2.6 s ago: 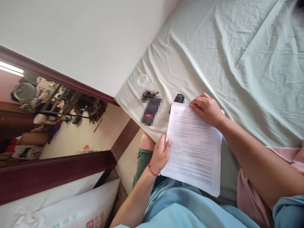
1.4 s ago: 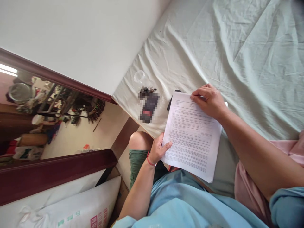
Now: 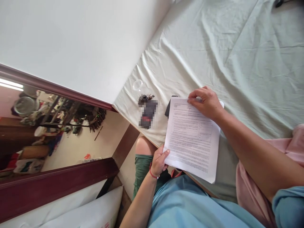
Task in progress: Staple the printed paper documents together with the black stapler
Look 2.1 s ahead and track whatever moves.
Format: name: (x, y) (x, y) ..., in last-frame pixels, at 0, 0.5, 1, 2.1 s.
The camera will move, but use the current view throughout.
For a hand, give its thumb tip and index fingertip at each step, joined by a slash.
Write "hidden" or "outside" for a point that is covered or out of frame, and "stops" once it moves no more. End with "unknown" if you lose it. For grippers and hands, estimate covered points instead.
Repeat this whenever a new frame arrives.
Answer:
right hand: (189, 100)/(188, 101) (189, 98)/(188, 102) (202, 118)/(199, 120) (207, 107)/(207, 105)

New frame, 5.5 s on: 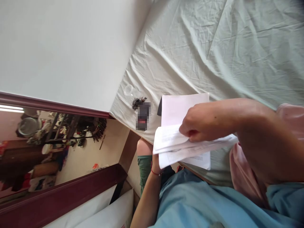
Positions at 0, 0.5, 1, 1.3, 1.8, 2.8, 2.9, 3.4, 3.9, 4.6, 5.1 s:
stack of printed paper documents: (185, 138) (182, 141) (186, 131) (186, 130) (186, 130) (186, 134) (185, 132) (184, 130) (186, 131) (187, 133) (190, 133)
right hand: (194, 135)/(199, 138) (203, 171)/(209, 169) (187, 102)/(186, 104) (186, 101)/(184, 96) (187, 97)/(185, 96) (192, 124)/(191, 128) (188, 105)/(188, 109) (189, 91)/(186, 90) (192, 94)/(191, 95) (197, 96)/(194, 98) (182, 96)/(179, 98)

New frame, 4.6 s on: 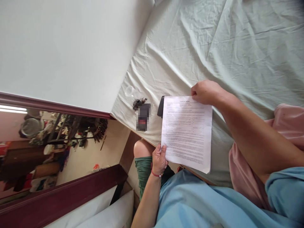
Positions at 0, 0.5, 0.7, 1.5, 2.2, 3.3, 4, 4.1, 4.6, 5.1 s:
stack of printed paper documents: (187, 133) (189, 133) (189, 134) (191, 142) (192, 142) (193, 141) (194, 142) (194, 143) (194, 142) (197, 145)
left hand: (165, 145)/(166, 149) (166, 151)/(167, 158) (165, 152)/(166, 159) (162, 121)/(167, 118) (168, 121)/(170, 124) (166, 122)/(169, 127) (166, 124)/(169, 129) (166, 124)/(169, 129) (168, 124)/(169, 129) (164, 116)/(172, 117)
right hand: (196, 97)/(193, 98) (181, 96)/(179, 99) (182, 96)/(180, 101) (179, 103)/(179, 108) (173, 104)/(173, 110) (169, 105)/(172, 110) (169, 105)/(171, 111) (169, 105)/(171, 111) (168, 106)/(170, 112) (165, 110)/(169, 115)

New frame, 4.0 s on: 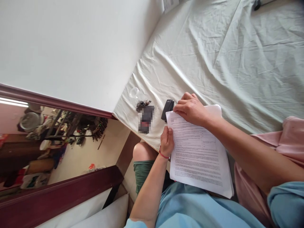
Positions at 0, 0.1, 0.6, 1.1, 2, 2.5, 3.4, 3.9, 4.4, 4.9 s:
stack of printed paper documents: (198, 149) (198, 150) (199, 150) (202, 152) (199, 155) (191, 154) stops
left hand: (170, 128)/(172, 133) (170, 128)/(172, 133) (172, 129)/(173, 134) (169, 120)/(176, 122) (170, 123)/(169, 128) (165, 121)/(167, 124) (162, 122)/(159, 112) (166, 119)/(166, 113) (165, 125)/(168, 114) (164, 125)/(168, 114)
right hand: (175, 110)/(177, 115) (175, 110)/(176, 115) (173, 111)/(175, 116) (171, 114)/(174, 120) (179, 117)/(180, 122) (178, 117)/(178, 121) stops

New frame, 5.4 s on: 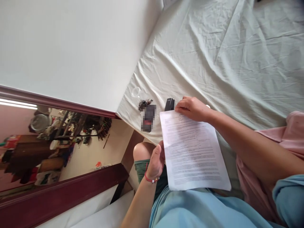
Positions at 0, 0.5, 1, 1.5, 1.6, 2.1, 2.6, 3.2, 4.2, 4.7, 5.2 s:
stack of printed paper documents: (192, 149) (183, 128) (181, 118) (187, 112) (190, 110) (193, 118) (191, 119) (194, 112) (194, 114) (193, 115) (194, 118)
left hand: (160, 142)/(171, 139) (168, 138)/(172, 136) (164, 131)/(165, 127) unknown
right hand: (177, 109)/(177, 115) (188, 86)/(192, 81) (188, 99)/(187, 96) (211, 82)/(214, 85) (215, 80)/(218, 83) (200, 92)/(205, 92) (199, 95)/(197, 93) (209, 87)/(208, 85) (207, 89)/(204, 87) (202, 92)/(201, 90) unknown

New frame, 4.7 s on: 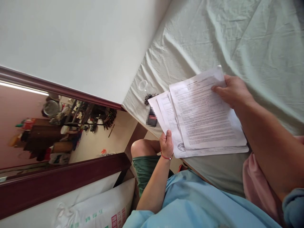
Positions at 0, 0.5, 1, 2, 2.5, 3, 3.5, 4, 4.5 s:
stack of printed paper documents: (200, 114) (202, 117) (202, 117) (202, 116) (200, 115) (203, 115) (197, 113) (194, 115) (193, 116)

